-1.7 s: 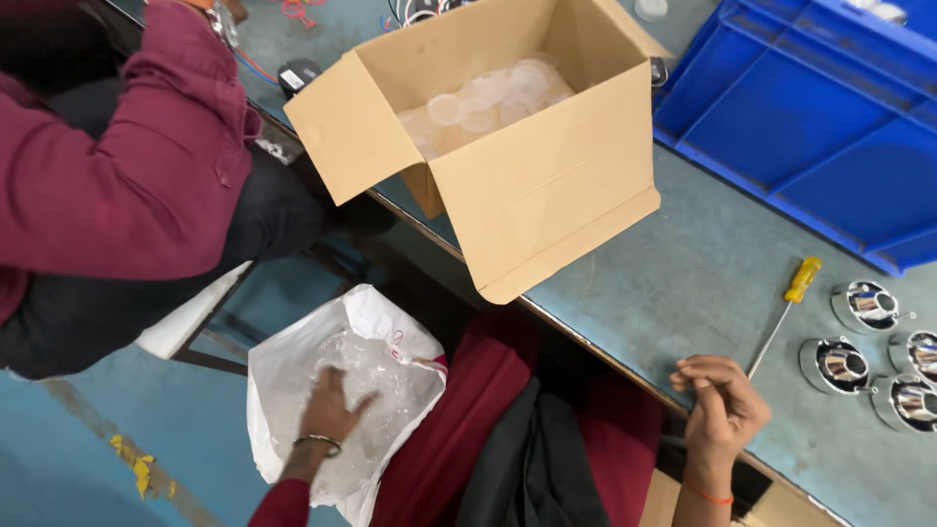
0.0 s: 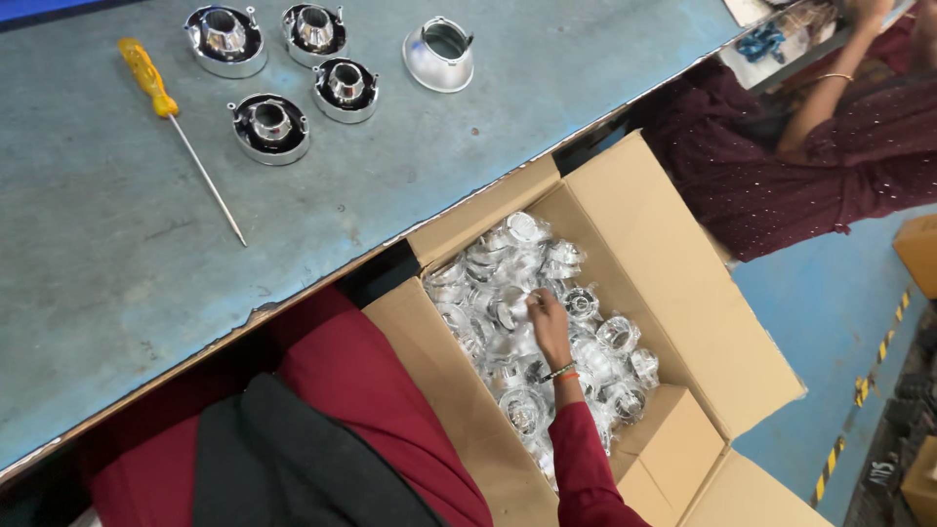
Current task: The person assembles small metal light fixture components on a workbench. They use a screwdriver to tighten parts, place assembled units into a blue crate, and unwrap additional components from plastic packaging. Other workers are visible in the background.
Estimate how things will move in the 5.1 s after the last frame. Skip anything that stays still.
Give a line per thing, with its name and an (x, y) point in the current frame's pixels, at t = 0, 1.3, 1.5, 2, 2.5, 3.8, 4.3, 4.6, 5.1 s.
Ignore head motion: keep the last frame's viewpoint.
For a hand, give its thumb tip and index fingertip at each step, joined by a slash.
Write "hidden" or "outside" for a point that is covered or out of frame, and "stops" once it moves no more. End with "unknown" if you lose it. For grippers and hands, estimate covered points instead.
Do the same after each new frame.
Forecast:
silver cone reflector: (511, 306) (27, 299) (47, 307) (45, 273) (56, 312) (52, 333) (9, 349) (11, 336) outside
clear plastic wrapper: (509, 305) outside outside outside outside outside outside outside (73, 323)
left hand: (196, 511)/(188, 492) outside (17, 366)/outside outside outside outside outside outside outside
right hand: (531, 302)/(531, 300) (14, 325)/(14, 216) (24, 351)/outside (60, 301)/(93, 260) outside (9, 380)/outside outside (6, 365)/outside (145, 268)/(82, 251)

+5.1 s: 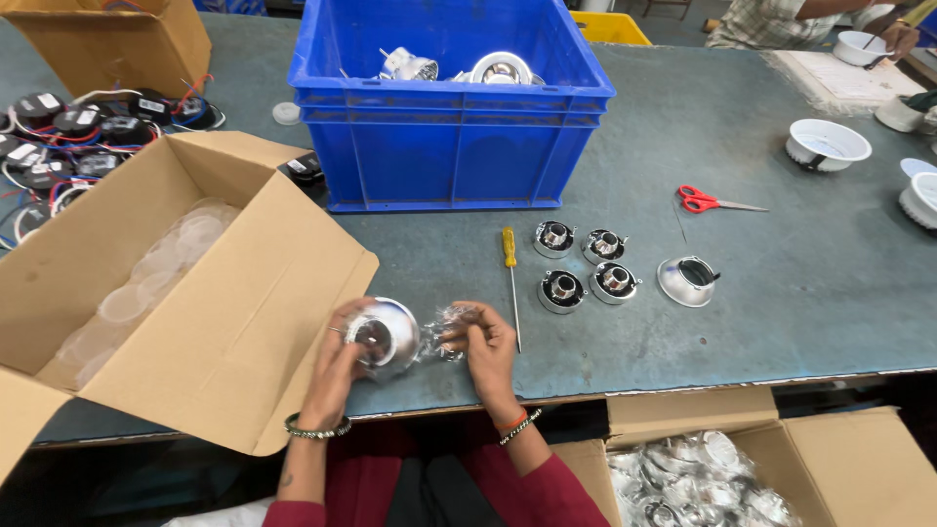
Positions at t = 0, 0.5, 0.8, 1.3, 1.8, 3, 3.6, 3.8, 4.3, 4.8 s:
silver cone reflector: (379, 335) (403, 341) (420, 333) (650, 330) stops
clear plastic wrapper: (433, 337) (405, 335) (413, 316) (408, 326) (414, 334) (399, 375) (381, 367) (373, 376) (423, 368) (384, 359)
plastic-wrapped round chrome fixture: hidden hidden hidden hidden hidden (649, 505) (668, 502) (678, 454) (453, 331) (426, 345)
left hand: (365, 337)/(367, 300) (380, 343)/(384, 315) (368, 341)/(378, 323) (373, 353)/(382, 295) (385, 366)/(407, 335) (401, 374)/(393, 378) (370, 378)/(392, 361) (377, 376)/(393, 372) (434, 375)/(428, 339) (401, 349)/(412, 341)
right hand: (473, 325)/(456, 304) (422, 343)/(429, 306) (439, 327)/(443, 298) (651, 326)/(676, 308) (563, 353)/(577, 331) (627, 508)/(633, 502) (654, 491)/(679, 488) (716, 457)/(685, 425) (442, 329)/(448, 305) (434, 354)/(434, 315)

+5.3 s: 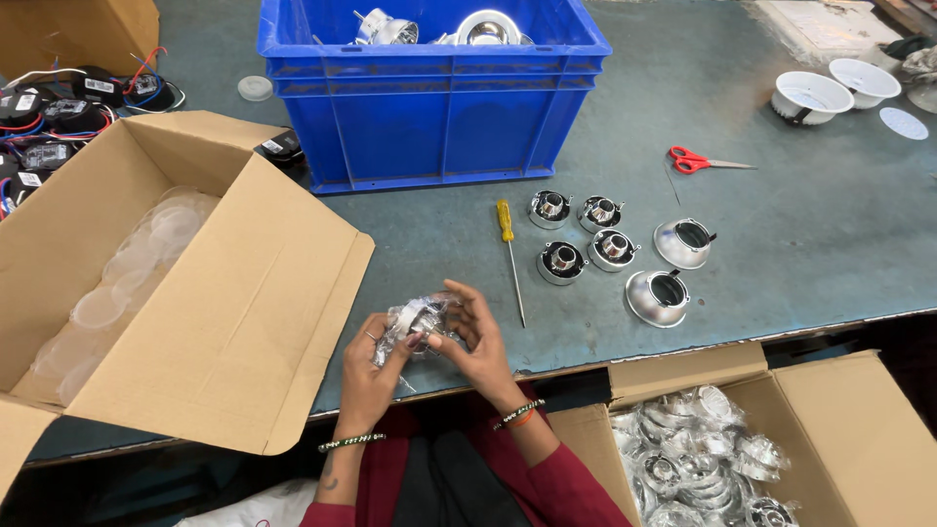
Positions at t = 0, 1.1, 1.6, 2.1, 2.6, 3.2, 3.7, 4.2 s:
yellow-handled screwdriver: (511, 258) (546, 254) (559, 299) (538, 296) (523, 305) (525, 303) (475, 270) (462, 272)
clear plastic wrapper: (388, 341) (394, 320) hidden hidden hidden hidden hidden hidden
plastic-wrapped round chrome fixture: (425, 325) (442, 317) (462, 324) stops
left hand: (416, 335)/(412, 323) (416, 303)/(398, 297) (487, 346)/(453, 298) (484, 347)/(453, 300) (484, 348)/(454, 299) (482, 347)/(451, 300) (482, 347)/(450, 298) (478, 347)/(453, 306)
right hand: (432, 341)/(446, 286) (537, 236)/(534, 205) (700, 269)/(600, 287) (631, 261)/(570, 296) (591, 278)/(544, 298) (599, 276)/(549, 304) (518, 274)/(524, 268) (464, 319)/(475, 297)

